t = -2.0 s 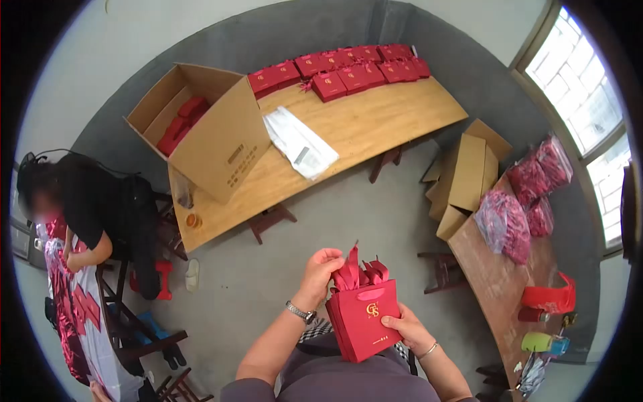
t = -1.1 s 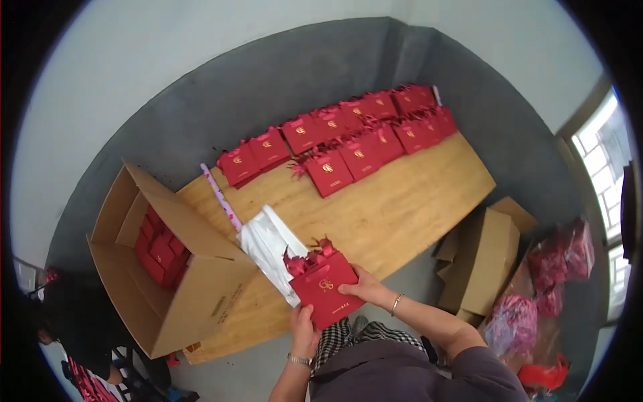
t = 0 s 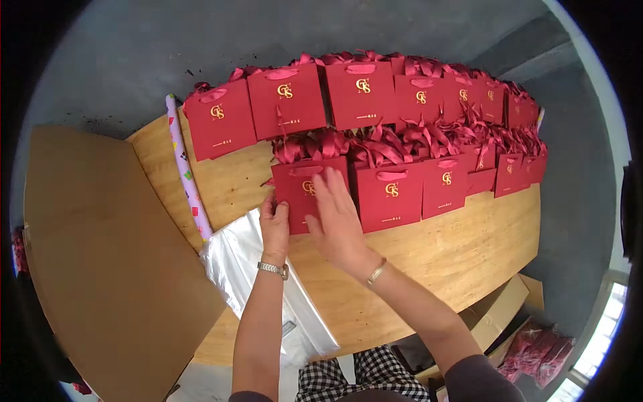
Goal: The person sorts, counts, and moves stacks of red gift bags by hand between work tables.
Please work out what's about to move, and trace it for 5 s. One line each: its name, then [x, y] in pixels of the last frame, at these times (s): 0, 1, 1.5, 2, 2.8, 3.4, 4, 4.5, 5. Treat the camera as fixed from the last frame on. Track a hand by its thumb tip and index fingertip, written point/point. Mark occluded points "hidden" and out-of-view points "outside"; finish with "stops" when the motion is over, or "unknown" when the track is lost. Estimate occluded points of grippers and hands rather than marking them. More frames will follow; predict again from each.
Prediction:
left hand: [283, 201]/[279, 188] [297, 297]/[280, 280] outside outside outside outside outside outside outside
right hand: [313, 217]/[320, 177] [295, 192]/[293, 149] [345, 324]/[334, 308] [320, 400]/[314, 393] outside outside outside outside outside

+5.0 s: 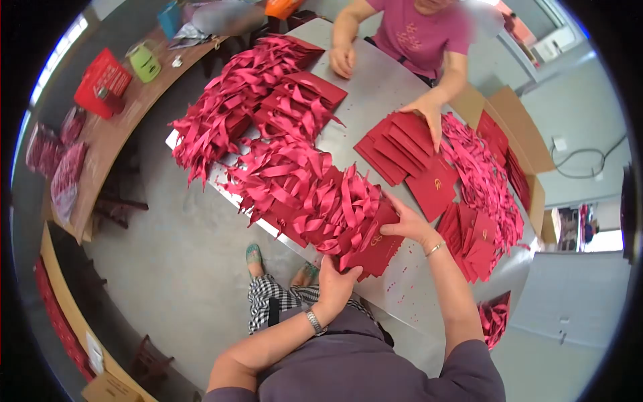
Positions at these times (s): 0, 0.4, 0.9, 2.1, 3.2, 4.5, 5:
stack of red gift bags: [357, 226] [349, 223] [352, 226] [417, 280] [408, 280] hidden [369, 246]
left hand: [361, 268]/[342, 250] [348, 260]/[313, 241] [358, 271]/[323, 243] [394, 298]/[402, 253] [394, 293]/[403, 264] [431, 294]/[438, 286] [363, 249]/[384, 246]
right hand: [380, 229]/[383, 190] [362, 219]/[354, 183] [372, 237]/[371, 204] [411, 304]/[421, 278] [433, 279]/[457, 250] [513, 162]/[512, 147] [508, 236]/[518, 211]

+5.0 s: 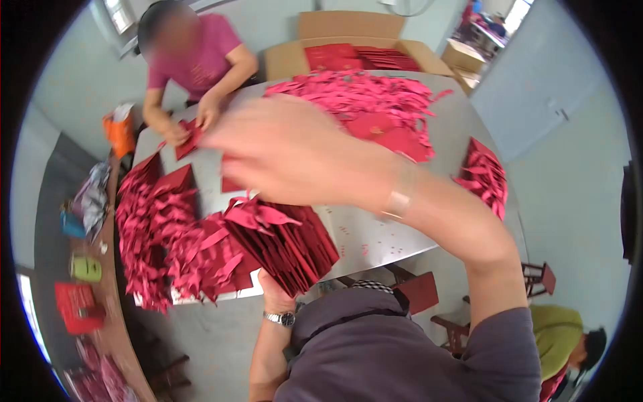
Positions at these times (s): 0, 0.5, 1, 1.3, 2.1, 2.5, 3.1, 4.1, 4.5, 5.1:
stack of red gift bags: [284, 244] [252, 234] [249, 240] [251, 249] [249, 263] [250, 265] [194, 359] [284, 273] [292, 264] [326, 242]
small batch of red gift bags: hidden hidden hidden hidden hidden hidden [242, 243] [337, 222] [292, 267] hidden
left hand: [267, 255]/[280, 237] [254, 248]/[266, 232] [250, 254]/[262, 237] [251, 262]/[261, 245] [251, 274]/[261, 260] [253, 276]/[261, 261] [202, 368]/[197, 349] [270, 283]/[259, 270] [284, 276]/[270, 262] [317, 281]/[306, 257]
right hand: [238, 163]/[220, 142] [294, 266]/[272, 227] [294, 260]/[261, 251] [287, 276]/[260, 278] [273, 331]/[273, 296] [268, 322]/[271, 298] [259, 224]/[243, 197] [338, 208]/[326, 210] [307, 243]/[317, 230] [345, 259]/[339, 223]

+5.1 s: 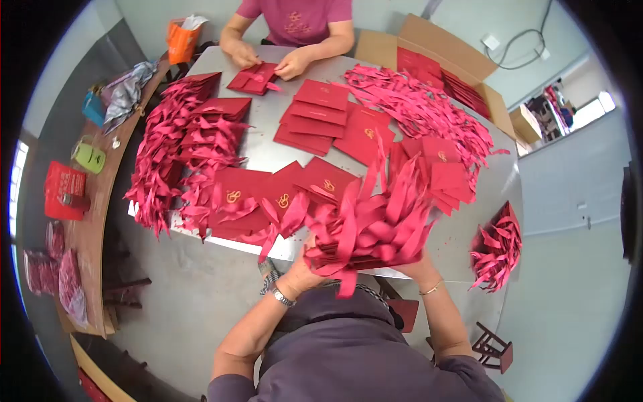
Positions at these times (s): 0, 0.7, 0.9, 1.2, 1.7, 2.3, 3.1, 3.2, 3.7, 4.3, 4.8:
stack of red gift bags: [367, 236] [361, 236] [364, 228] [340, 216] [280, 262] [237, 309] [196, 393] outside outside outside outside
left hand: [342, 269]/[342, 242] [358, 265]/[360, 231] [356, 249]/[352, 223] [306, 225]/[306, 206] [256, 254]/[279, 236] [208, 314]/[219, 297] [182, 366]/[182, 348] [182, 378]/[181, 360] outside outside outside
right hand: [376, 260]/[386, 225] [348, 250]/[358, 203] [351, 240]/[361, 194] [467, 186]/[461, 153] [297, 307]/[310, 230] [319, 212]/[307, 187] [180, 400]/[155, 383] [170, 395]/[159, 385] outside outside outside

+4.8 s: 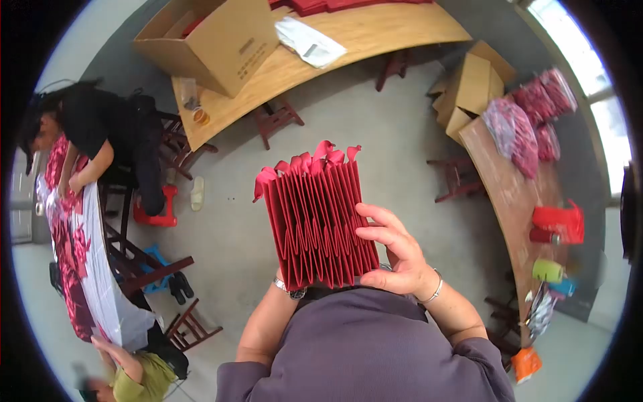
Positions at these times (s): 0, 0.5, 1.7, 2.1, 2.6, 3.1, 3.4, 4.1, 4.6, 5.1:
stack of red gift bags: [318, 223] [280, 109] [343, 29] [359, 34] [353, 23] [361, 8] [361, 8] [343, 5] [344, 7] [346, 10]
left hand: [298, 221]/[313, 205] [266, 130]/[282, 116] [328, 24]/[320, 27] [340, 21]/[336, 27] [310, 11]/[308, 15] [330, 3]/[332, 7] [338, 8]/[331, 14] [312, 8]/[315, 10] [328, 6]/[328, 9] [324, 8]/[327, 13]
right hand: [361, 289]/[355, 231] [310, 130]/[308, 118] [349, 14]/[352, 26] [364, 27]/[364, 40] [357, 11]/[354, 21] [363, 2]/[360, 10] outside/[359, 7] [348, 1]/[346, 8] [350, 4]/[348, 12] [351, 6]/[350, 13]

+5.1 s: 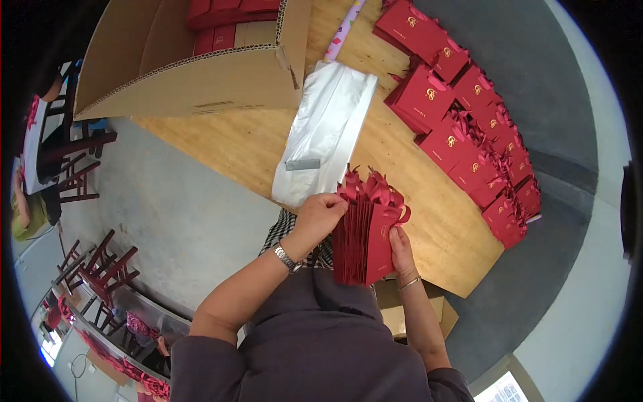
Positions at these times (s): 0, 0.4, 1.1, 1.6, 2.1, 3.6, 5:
stack of red gift bags: [366, 233] [366, 233] [363, 233] [363, 226] [371, 206] [381, 66] hidden
left hand: [345, 203]/[343, 205] [341, 194]/[337, 201] [341, 176]/[338, 178] [336, 178]/[337, 178] [352, 194]/[346, 189] [367, 57]/[364, 48] outside
right hand: [392, 228]/[382, 221] [391, 228]/[381, 221] [391, 222]/[380, 217] [394, 216]/[380, 214] [394, 199]/[389, 195] [374, 61]/[389, 49] [273, 264]/[264, 255]

